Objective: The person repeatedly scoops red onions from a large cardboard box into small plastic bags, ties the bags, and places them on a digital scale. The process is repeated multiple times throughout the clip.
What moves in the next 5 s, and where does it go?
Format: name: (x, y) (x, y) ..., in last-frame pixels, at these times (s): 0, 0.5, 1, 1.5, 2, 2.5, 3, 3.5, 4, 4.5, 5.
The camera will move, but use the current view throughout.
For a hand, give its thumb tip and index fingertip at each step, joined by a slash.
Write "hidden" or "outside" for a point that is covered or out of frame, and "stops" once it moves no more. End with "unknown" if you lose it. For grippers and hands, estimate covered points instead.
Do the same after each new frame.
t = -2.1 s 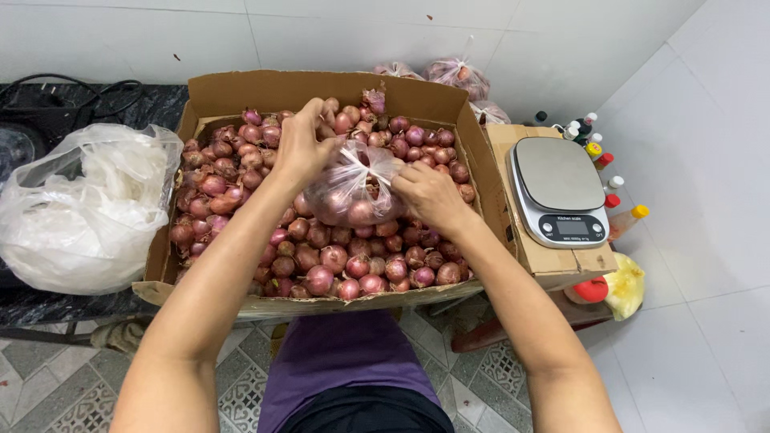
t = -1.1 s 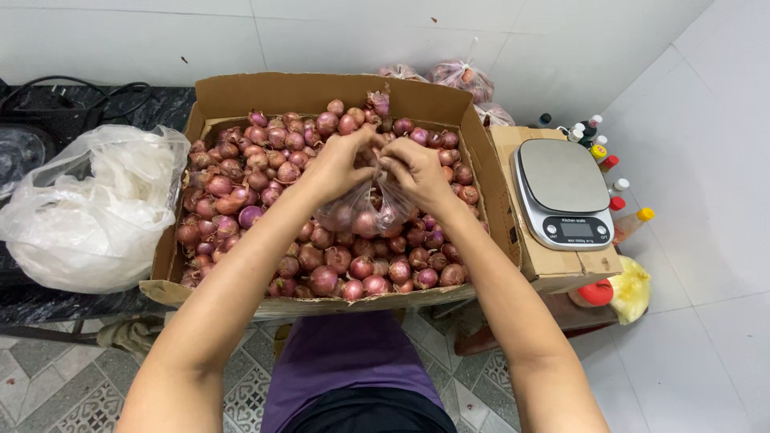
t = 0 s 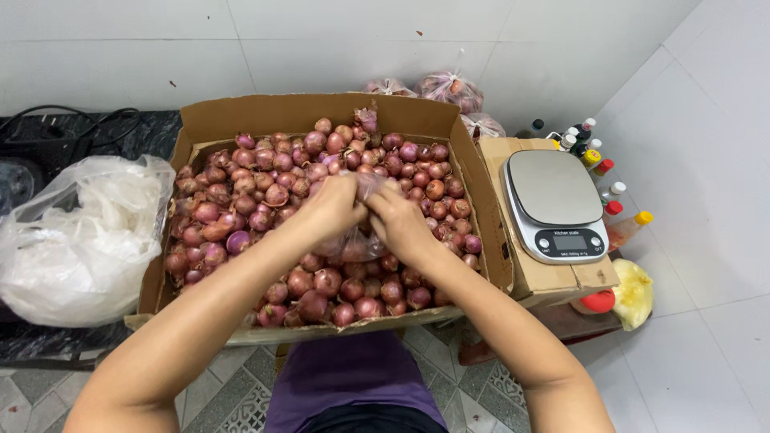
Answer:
filled plastic bag of red onions: (359, 229) (352, 222) (340, 193) (290, 5) (304, 92) (316, 97) (310, 91) stops
left hand: (362, 206)/(357, 195) (344, 210)/(342, 191) (313, 177)/(305, 160) (301, 172)/(285, 136) (297, 168)/(280, 135) (295, 165)/(280, 131) (298, 170)/(279, 138) (313, 194)/(287, 160) (183, 200)/(185, 188) (84, 242)/(76, 232) outside
right hand: (374, 216)/(366, 198) (371, 214)/(370, 200) (357, 165)/(357, 157) outside (316, 73)/(316, 76) (336, 86)/(339, 82) (335, 77)/(336, 69) (322, 249)/(316, 216) (328, 262)/(312, 223) (323, 265)/(314, 232) (319, 260)/(312, 238)

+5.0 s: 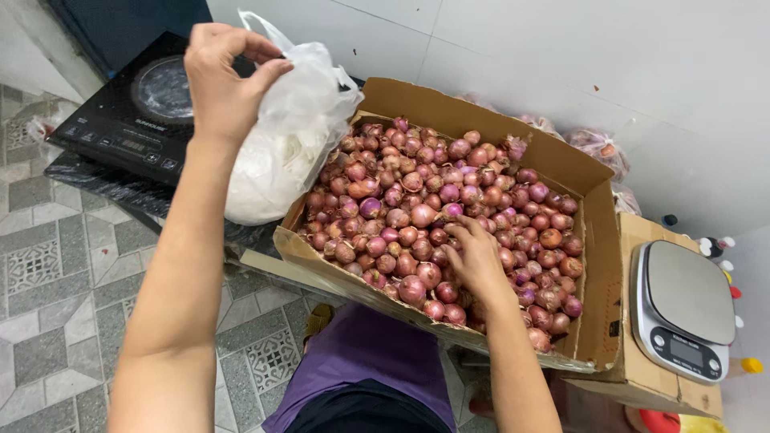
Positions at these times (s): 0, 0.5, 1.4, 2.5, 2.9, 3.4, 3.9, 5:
small translucent plastic bag: (301, 84) (535, 184) (516, 215) (509, 212) (514, 191) (487, 167) (480, 151) (474, 175)
left hand: (288, 64)/(277, 57) (476, 191)/(485, 177) (485, 203)/(501, 193) (488, 155)/(489, 152) (449, 112)/(482, 93) (394, 88)/(439, 71) (392, 93)/(443, 74) (419, 110)/(436, 95)
right hand: (445, 248)/(448, 227) (529, 218)/(588, 183) (562, 230)/(553, 223) (486, 217)/(484, 182) (488, 218)/(476, 184) (481, 242)/(472, 232) (455, 225)/(449, 201) (460, 236)/(455, 217)

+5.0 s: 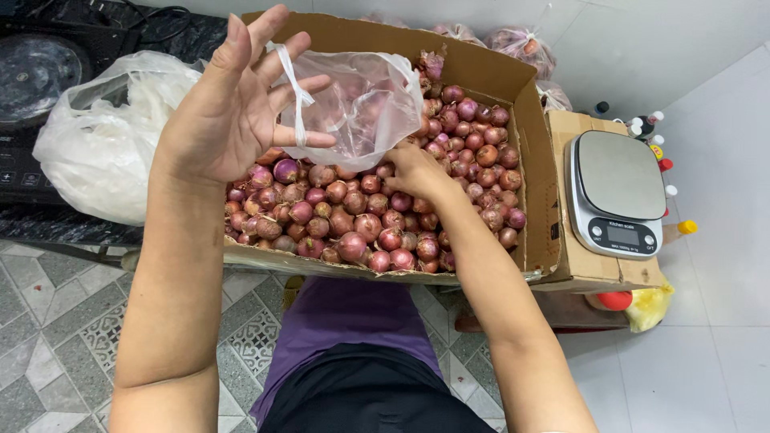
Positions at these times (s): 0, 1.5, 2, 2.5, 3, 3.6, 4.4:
small translucent plastic bag: (351, 108) (345, 104) (344, 112) (342, 111) (340, 123) (332, 131) (329, 118)
small red onion: hidden (406, 161) (363, 83) (374, 101) (381, 112) (365, 126) (342, 146)
left hand: (226, 32)/(281, 11) (232, 47)/(274, 33) (268, 74)/(305, 54) (259, 84)/(289, 60) (201, 81)/(257, 58) (230, 99)/(261, 71) (237, 86)/(269, 56)
right hand: (385, 178)/(376, 158) (415, 176)/(402, 159) (339, 101)/(336, 100) (305, 152)/(305, 130) (358, 103)/(349, 98) (327, 113)/(326, 108) (351, 157)/(334, 149)

